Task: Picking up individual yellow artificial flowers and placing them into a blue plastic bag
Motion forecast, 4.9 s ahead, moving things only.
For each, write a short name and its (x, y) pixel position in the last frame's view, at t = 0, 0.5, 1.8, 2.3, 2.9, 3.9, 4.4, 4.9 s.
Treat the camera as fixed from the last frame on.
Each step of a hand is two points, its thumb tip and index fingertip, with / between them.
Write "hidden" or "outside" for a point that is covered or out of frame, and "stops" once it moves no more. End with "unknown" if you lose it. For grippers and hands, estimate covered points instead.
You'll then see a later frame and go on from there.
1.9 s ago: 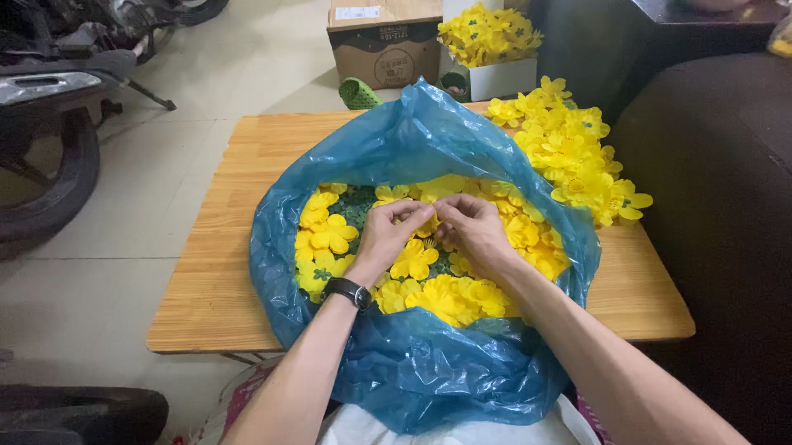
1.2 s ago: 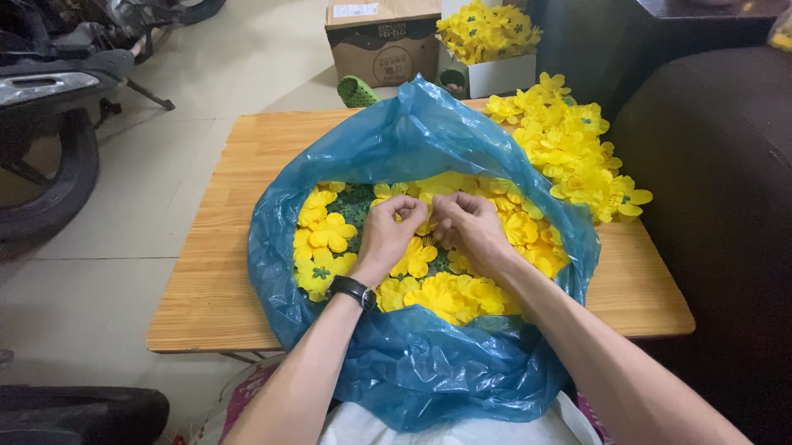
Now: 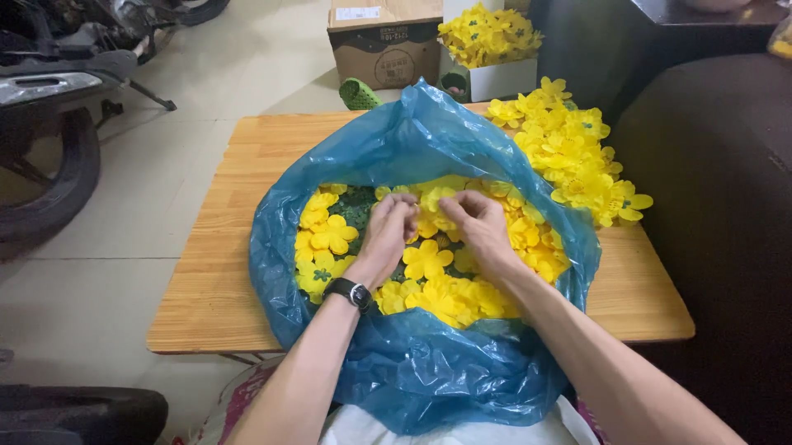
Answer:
yellow artificial flower: (434, 204) (432, 208) (433, 208) (430, 213) (419, 214) (437, 200) (431, 206) (437, 197)
left hand: (408, 207)/(415, 202) (418, 198)/(418, 198) (443, 207)/(434, 200) (436, 206)/(421, 208) (418, 195)/(418, 191) (422, 201)/(417, 189) (425, 202)/(420, 192) (415, 206)/(411, 194)
right hand: (438, 199)/(441, 209) (444, 198)/(449, 201) (427, 212)/(426, 202) (430, 222)/(432, 203) (430, 227)/(412, 219) (448, 191)/(453, 188) (442, 200)/(445, 195) (427, 212)/(444, 218)

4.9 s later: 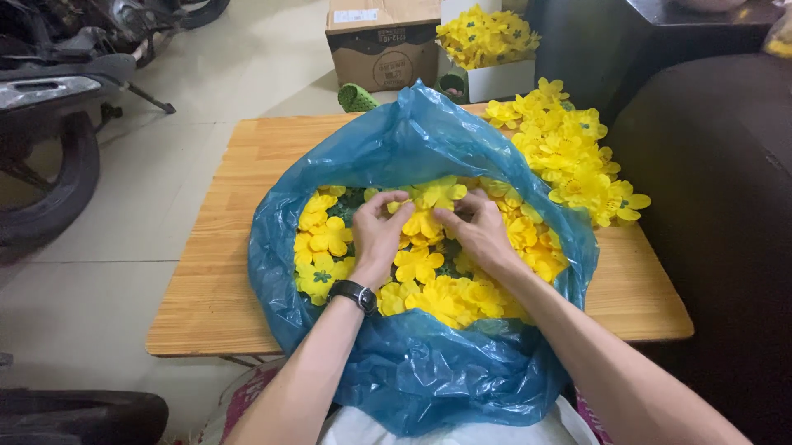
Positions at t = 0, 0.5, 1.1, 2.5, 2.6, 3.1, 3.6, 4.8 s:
left hand: (411, 207)/(407, 195) (419, 200)/(417, 196) (435, 215)/(431, 202) (437, 209)/(438, 210) stops
right hand: (424, 213)/(441, 219) (436, 204)/(435, 221) (437, 202)/(439, 220) (437, 197)/(445, 210) (438, 198)/(445, 210) (440, 198)/(444, 209) (440, 201)/(445, 208) (440, 206)/(443, 206)

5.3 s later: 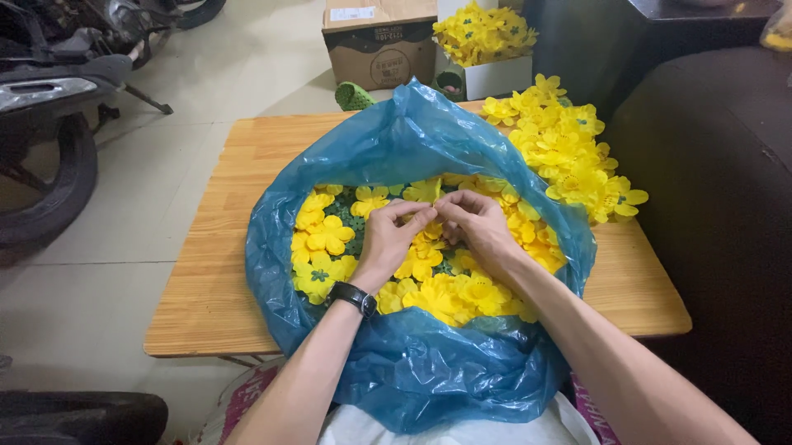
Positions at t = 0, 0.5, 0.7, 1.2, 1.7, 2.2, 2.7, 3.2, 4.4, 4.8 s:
yellow artificial flower: (434, 194) (433, 194) (432, 194) (430, 196) (450, 201) (441, 200) (449, 192) (432, 206) stops
left hand: (436, 209)/(435, 206) (433, 209)/(429, 205) (432, 208)/(429, 206) (426, 207)/(428, 208) (388, 195)/(392, 197) (388, 199)/(378, 189) (413, 194)/(412, 189) (428, 207)/(437, 203) (429, 205)/(434, 216) (422, 208)/(428, 205)
right hand: (436, 202)/(439, 205) (433, 200)/(432, 203) (434, 201)/(432, 203) (429, 204)/(431, 210) (468, 194)/(468, 193) (455, 203)/(461, 191) (441, 190)/(461, 165) (425, 203)/(439, 196) (431, 196)/(441, 201) (428, 201)/(440, 203)

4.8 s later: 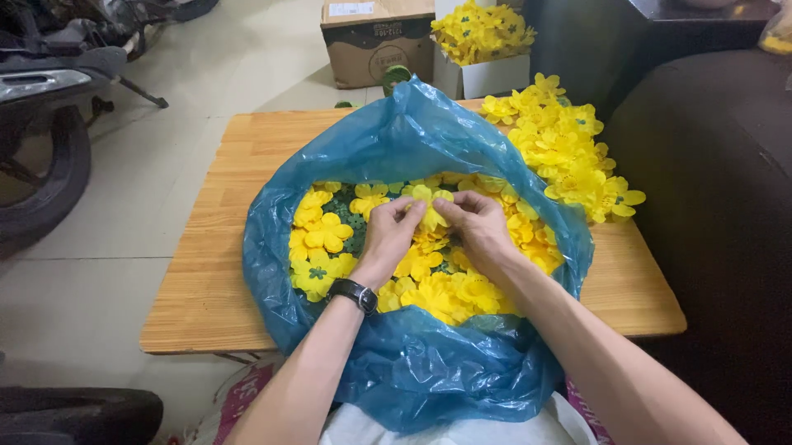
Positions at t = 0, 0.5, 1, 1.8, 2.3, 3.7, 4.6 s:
yellow artificial flower: (431, 206) (428, 206) (410, 196) (425, 196) (420, 199) stops
left hand: (422, 206)/(427, 204) (428, 206)/(427, 196) (397, 199)/(390, 185) (407, 185)/(416, 184) (420, 202)/(419, 198) (428, 197)/(416, 191) (419, 195)/(415, 191)

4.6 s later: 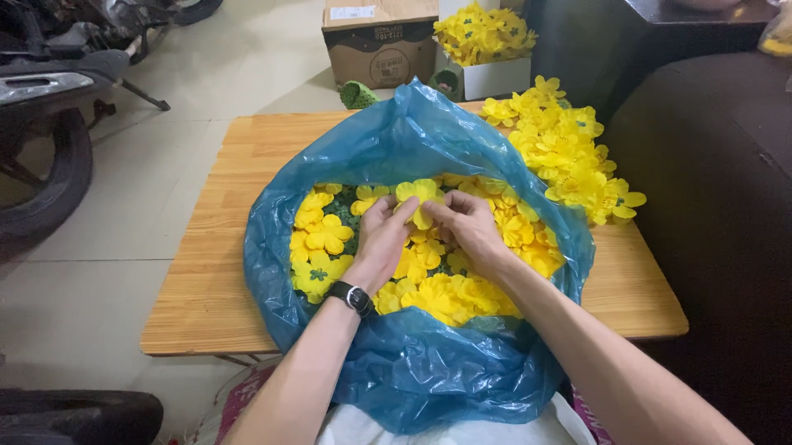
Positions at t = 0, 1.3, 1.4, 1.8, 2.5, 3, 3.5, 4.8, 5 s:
yellow artificial flower: (418, 201) (383, 195) (394, 195) (391, 195) (421, 205) (425, 205) (428, 203) (423, 208) (424, 208)
small green plastic flower base: hidden hidden hidden hidden (447, 210) (449, 203) (435, 210) (428, 210) (429, 213)
left hand: (420, 197)/(416, 193) (378, 187)/(371, 197) (388, 190)/(386, 193) (384, 190)/(376, 202) (418, 202)/(408, 203) (422, 205)/(412, 209) (429, 213)/(419, 209) stops
right hand: (420, 202)/(434, 216) (425, 242)/(418, 229) (422, 232)/(412, 213) (445, 240)/(430, 238) (446, 216)/(449, 214) (449, 202)/(453, 203) (432, 219)/(436, 213) (426, 219)/(430, 203) (425, 220)/(427, 202)

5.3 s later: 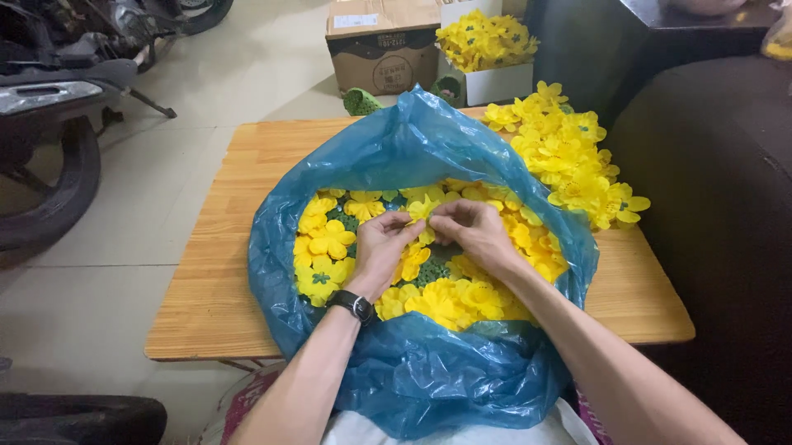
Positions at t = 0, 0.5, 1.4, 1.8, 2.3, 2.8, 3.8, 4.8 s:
right hand: (427, 223)/(432, 214) (428, 221)/(429, 212) (431, 205)/(433, 218) (429, 220)/(433, 218) (428, 210)/(432, 202) (430, 202)/(435, 232) (422, 227)/(426, 214) (430, 223)/(434, 213)

